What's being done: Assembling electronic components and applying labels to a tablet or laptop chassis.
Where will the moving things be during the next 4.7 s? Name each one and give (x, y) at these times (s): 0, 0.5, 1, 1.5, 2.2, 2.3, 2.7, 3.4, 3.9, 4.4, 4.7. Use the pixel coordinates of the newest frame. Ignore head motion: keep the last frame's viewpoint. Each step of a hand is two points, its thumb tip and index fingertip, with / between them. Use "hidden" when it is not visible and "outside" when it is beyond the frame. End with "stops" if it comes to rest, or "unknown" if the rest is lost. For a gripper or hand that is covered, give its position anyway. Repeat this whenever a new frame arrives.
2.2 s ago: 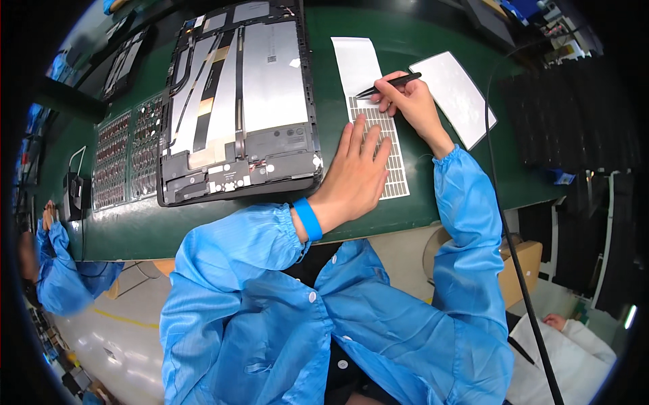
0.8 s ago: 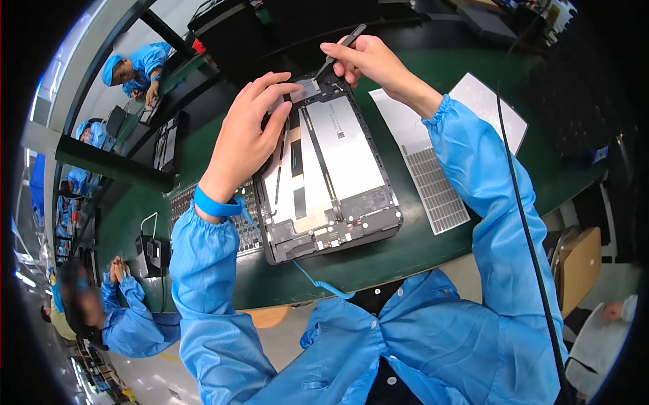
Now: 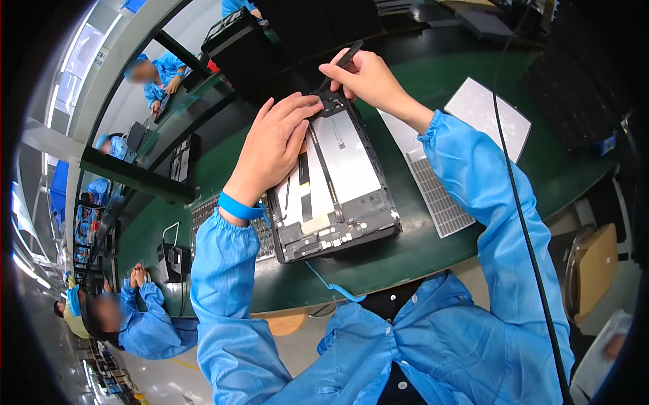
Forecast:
black tweezers: (342, 63) (376, 46) (206, 137) (243, 168) (250, 170) (246, 169) (234, 163) (240, 163) (225, 127) (281, 100) (315, 87)
tiny round wired component: hidden hidden hidden (252, 191) (244, 183) (235, 179) (227, 184) (238, 184) (205, 138) (249, 115) (289, 101)
left hand: (302, 122)/(317, 106) (239, 187)/(235, 179) (251, 196)/(248, 195) (254, 194)/(250, 190) (242, 187)/(240, 184) (231, 183)/(229, 181) (226, 188)/(219, 185) (236, 188)/(230, 185) (241, 198)/(244, 189) (231, 139)/(219, 107) (281, 106)/(275, 102)
right hand: (320, 71)/(328, 77) (344, 47)/(330, 46) (199, 153)/(206, 151) (241, 177)/(241, 172) (251, 182)/(250, 175) (247, 184)/(246, 178) (231, 187)/(237, 186) (240, 185)/(247, 184) (220, 144)/(223, 138) (268, 118)/(266, 110) (297, 104)/(294, 91)

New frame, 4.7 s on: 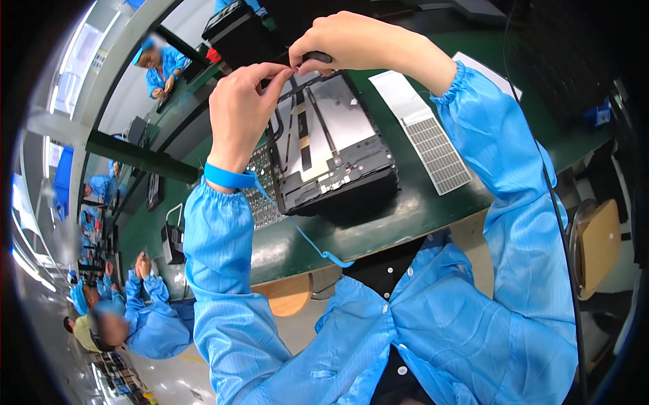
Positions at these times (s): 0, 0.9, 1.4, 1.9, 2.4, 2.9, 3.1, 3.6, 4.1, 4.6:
black tweezers: (317, 57) (337, 54) (333, 60) (338, 57) (343, 55) (349, 53) (347, 62) (356, 68) (367, 77) (381, 88)
open tablet chassis: (324, 137) (324, 137) (324, 137) (324, 137) (324, 137) (324, 137) (324, 137) (324, 137) (322, 136) (317, 123)
tiny round wired component: (294, 69) (319, 79) (322, 83) (322, 86) (323, 84) (329, 73) (327, 77) (322, 78) (323, 78) hidden
left hand: (287, 72)/(281, 69) (312, 82)/(309, 80) (315, 86)/(312, 85) (314, 90)/(309, 89) (316, 89)/(311, 88) (323, 78)/(318, 78) (323, 81)/(318, 80) (315, 81)/(309, 80) (314, 79)/(303, 74) (252, 133)/(248, 107)
right hand: (302, 71)/(298, 61) (330, 65)/(320, 54) (320, 68)/(316, 60) (329, 79)/(340, 67) (332, 68)/(342, 66) (326, 63)/(331, 59) (327, 78)/(332, 67) (322, 76)/(327, 58) (330, 73)/(343, 53) (359, 101)/(365, 82)

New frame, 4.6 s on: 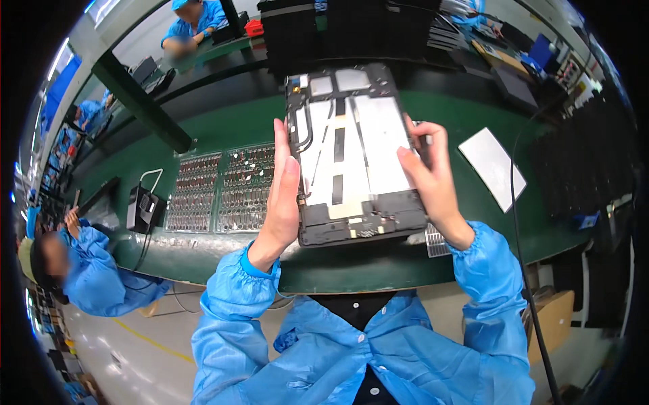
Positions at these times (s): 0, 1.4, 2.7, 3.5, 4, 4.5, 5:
black tweezers: (423, 145) (460, 121) (435, 160) (435, 107) (357, 82) (356, 84) (401, 64)
open tablet chassis: (351, 154) (259, 103) stops
left hand: (285, 139)/(283, 104) (349, 319)/(355, 314) (439, 230)/(439, 199) (450, 304)/(465, 288) (322, 130)/(317, 100) (322, 130)/(319, 108) (309, 126)/(319, 115)
right hand: (398, 149)/(410, 132) (448, 114)/(435, 111) (427, 162)/(422, 162) (427, 99)/(419, 106) (339, 79)/(347, 91) (339, 83)/(347, 92) (381, 65)/(377, 65)

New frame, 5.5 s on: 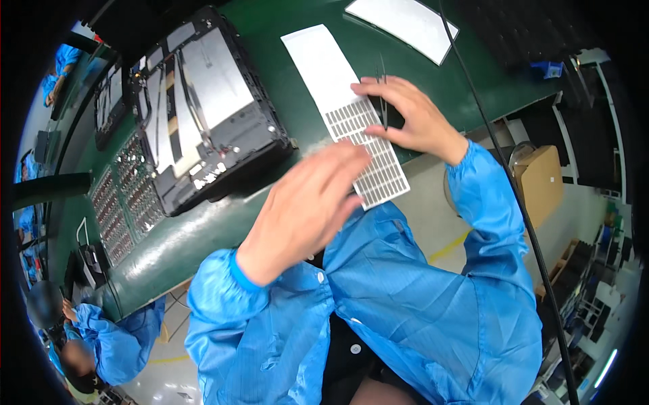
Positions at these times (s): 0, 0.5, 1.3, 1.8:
black tweezers: (383, 96) (398, 140) (415, 150) (416, 148)
sheet of grey labels: (346, 113) (354, 139) (370, 162) (370, 155)
left hand: (349, 197)/(359, 155) (361, 186)/(358, 151) (351, 169)/(352, 158) (354, 164)/(349, 149)
right hand: (371, 128)/(359, 87) (382, 174)/(377, 143) (386, 162)/(386, 148) (391, 156)/(387, 144)

